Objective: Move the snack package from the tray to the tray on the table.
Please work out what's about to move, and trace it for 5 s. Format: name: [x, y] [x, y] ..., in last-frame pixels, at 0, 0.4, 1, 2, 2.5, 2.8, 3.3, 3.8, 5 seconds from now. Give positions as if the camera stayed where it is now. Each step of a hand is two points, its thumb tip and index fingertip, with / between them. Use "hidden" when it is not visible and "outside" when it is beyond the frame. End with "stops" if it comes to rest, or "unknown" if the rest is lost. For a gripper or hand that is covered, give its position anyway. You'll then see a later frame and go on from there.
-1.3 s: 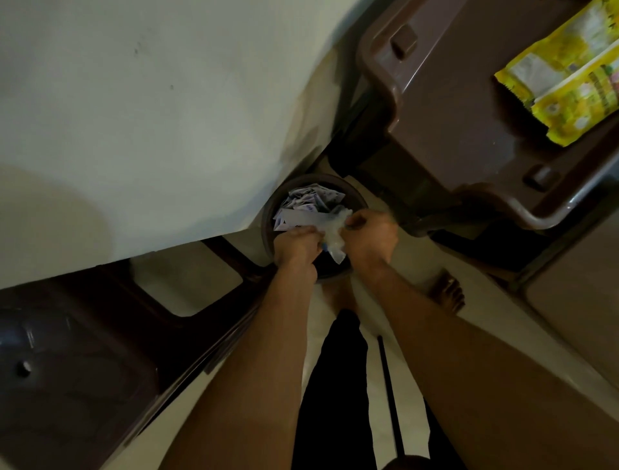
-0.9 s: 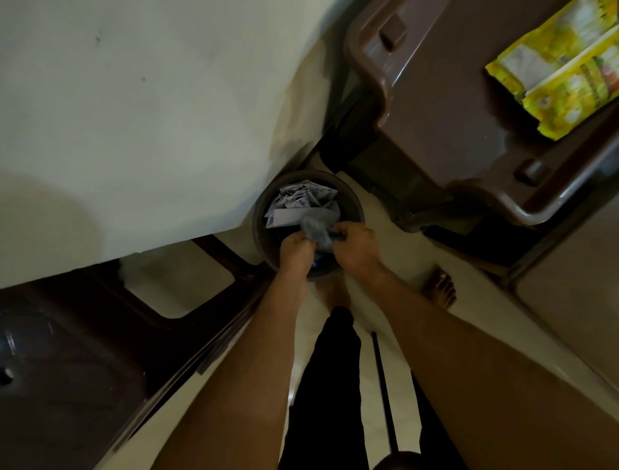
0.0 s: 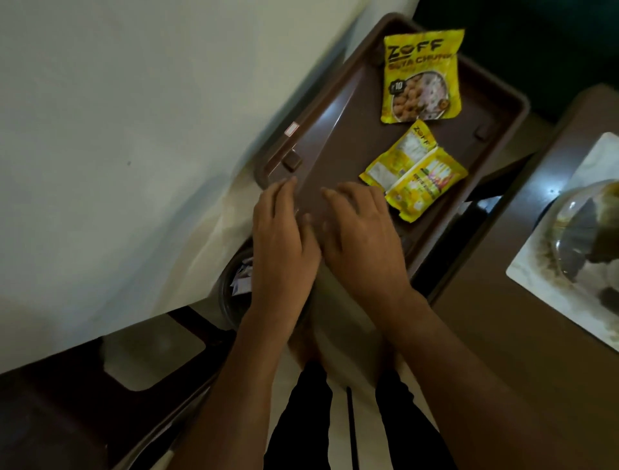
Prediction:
clear plastic bag: [293, 270] [307, 253] stops
yellow Zoff soya chunks packet: [414, 172] [402, 171] [399, 164] [345, 173] [361, 179] [364, 159] [349, 158] stops
yellow Zoff soya chunks packet: [422, 77] [422, 77] [422, 77] [422, 77] [422, 77] [423, 76] [437, 106] [443, 138] [425, 143]
left hand: [302, 214]/[292, 179] [380, 193]/[360, 177] [371, 170]/[358, 159] [351, 167]/[333, 148] [354, 189]/[369, 152] [362, 166]/[351, 137] [358, 167]/[325, 148] [383, 164]/[360, 129] [351, 158]/[321, 142]
right hand: [330, 218]/[331, 192] [417, 174]/[426, 137] [424, 145]/[431, 136] [359, 198]/[366, 166] [410, 137]/[416, 119] [426, 108]/[434, 96] [450, 126]/[474, 114] [462, 143]/[474, 125] [422, 146]/[462, 127]

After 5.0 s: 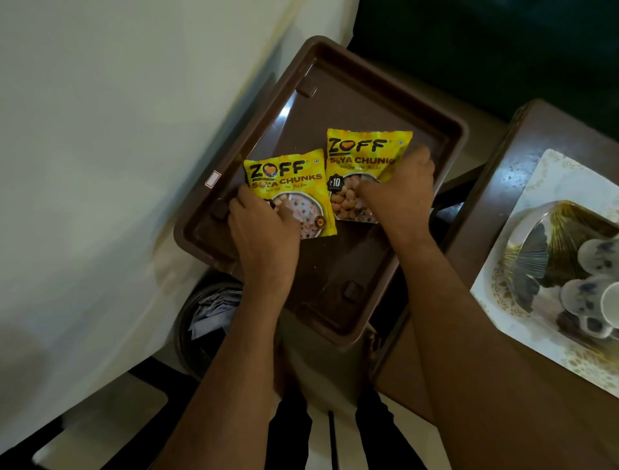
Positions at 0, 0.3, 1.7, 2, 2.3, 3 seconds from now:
yellow Zoff soya chunks packet: [292, 195] [290, 206] [573, 263] [565, 247] [555, 251] [565, 260]
yellow Zoff soya chunks packet: [366, 175] [373, 187] outside outside outside outside
left hand: [284, 203]/[250, 187] [289, 218]/[267, 204] [564, 258]/[567, 242] [555, 244]/[567, 228] [547, 248]/[556, 233] [552, 249]/[572, 244]
right hand: [361, 183]/[400, 158] [366, 200]/[390, 171] outside outside outside outside

